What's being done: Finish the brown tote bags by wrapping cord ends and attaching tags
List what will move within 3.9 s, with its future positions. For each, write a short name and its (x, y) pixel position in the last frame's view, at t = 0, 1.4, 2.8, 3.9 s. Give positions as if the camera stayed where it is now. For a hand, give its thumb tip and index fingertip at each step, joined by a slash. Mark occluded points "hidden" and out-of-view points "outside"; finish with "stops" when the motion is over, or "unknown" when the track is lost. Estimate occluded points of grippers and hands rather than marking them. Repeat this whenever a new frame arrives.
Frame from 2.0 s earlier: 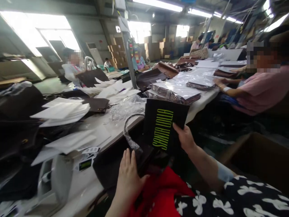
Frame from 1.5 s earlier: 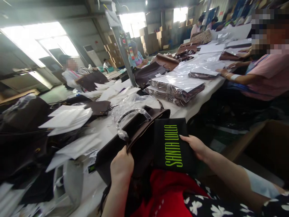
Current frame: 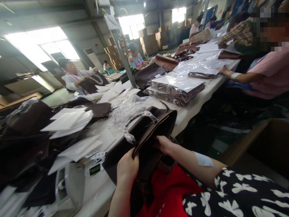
dark brown tote bag with cords: (141, 148) (132, 147) (123, 157) (130, 151)
left hand: (136, 152)/(135, 148) (131, 148)/(132, 154) (129, 151)/(130, 154) (129, 151)/(131, 153)
right hand: (154, 138)/(154, 137) (147, 132)/(150, 123) (164, 147)/(162, 144) (184, 157)/(180, 158)

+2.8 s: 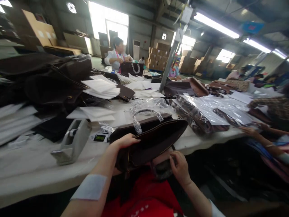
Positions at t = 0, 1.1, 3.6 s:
dark brown tote bag with cords: (147, 143) (147, 143) (155, 134)
left hand: (141, 141)/(138, 145) (143, 142)/(139, 145) (150, 140)/(148, 138)
right hand: (172, 158)/(170, 155) (182, 182)/(177, 179) (156, 141)/(155, 142)

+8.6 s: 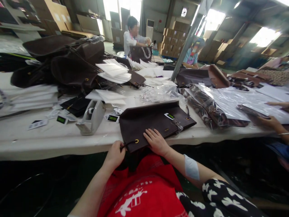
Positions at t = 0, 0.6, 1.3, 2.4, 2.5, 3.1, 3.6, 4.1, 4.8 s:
left hand: (123, 147)/(123, 147) (116, 139)/(116, 143) (117, 145)/(117, 149) (112, 168)/(115, 176) (112, 168)/(116, 175) (124, 167)/(125, 174) (116, 164)/(119, 170) (121, 167)/(124, 173) (123, 146)/(122, 158)
right hand: (148, 145)/(143, 134) (137, 137)/(137, 127) (123, 141)/(119, 129) (119, 143)/(114, 132) (118, 140)/(114, 131) (111, 143)/(110, 134) (114, 133)/(116, 135) (122, 119)/(119, 126) (128, 140)/(125, 127)

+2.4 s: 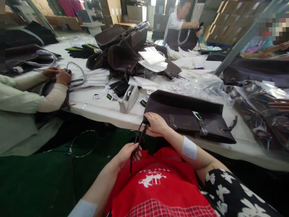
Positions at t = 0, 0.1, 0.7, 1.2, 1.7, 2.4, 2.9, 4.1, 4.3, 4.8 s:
dark brown tote bag with cords: (187, 117) (187, 116) (188, 115) (189, 118) (189, 117) (188, 115) (191, 112) (190, 111) (192, 111) (196, 111)
left hand: (139, 142)/(141, 149) (140, 142)/(141, 149) (149, 145)/(148, 152) (143, 140)/(145, 146) (147, 144)/(148, 150) (150, 128)/(148, 138) (147, 141)/(147, 152) (166, 138)/(168, 138) (159, 144)/(161, 142) (155, 139)/(154, 155)
right hand: (147, 125)/(144, 115) (147, 122)/(145, 114) (141, 123)/(141, 115) (145, 116)/(145, 117) (153, 104)/(149, 110) (154, 125)/(154, 112) (155, 117)/(157, 108) (155, 117)/(158, 107) stops

